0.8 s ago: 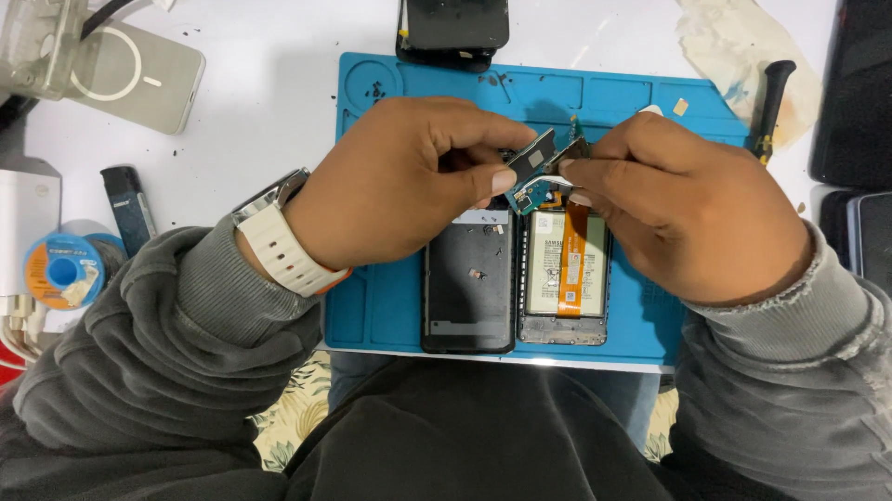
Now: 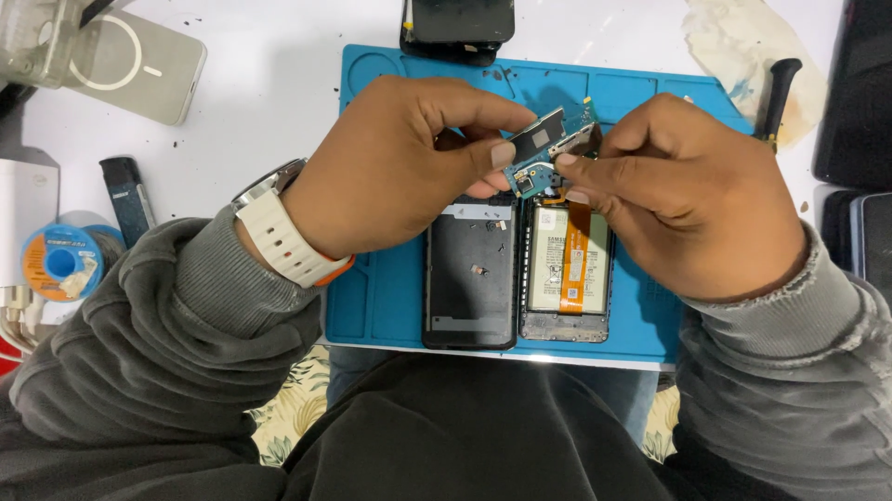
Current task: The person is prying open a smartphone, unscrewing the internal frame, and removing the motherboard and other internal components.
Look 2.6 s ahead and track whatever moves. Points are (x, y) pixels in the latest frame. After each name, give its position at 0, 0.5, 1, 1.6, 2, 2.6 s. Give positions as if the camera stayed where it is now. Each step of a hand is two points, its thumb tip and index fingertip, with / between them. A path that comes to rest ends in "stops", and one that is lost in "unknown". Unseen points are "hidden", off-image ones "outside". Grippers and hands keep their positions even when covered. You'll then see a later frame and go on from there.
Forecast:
curved metal tweezers: (577, 178) (589, 161) (617, 150) (648, 143) (636, 163) (616, 151)
left hand: (507, 142)/(535, 121) (504, 132)/(529, 107) (502, 136)/(532, 118) (513, 140)/(534, 127) (518, 146)/(535, 83) (503, 176)/(541, 114)
right hand: (583, 186)/(566, 170) (583, 166)/(587, 147) (592, 152)/(601, 115) (604, 149)/(611, 112) (602, 160)/(622, 152) (597, 156)/(603, 140)

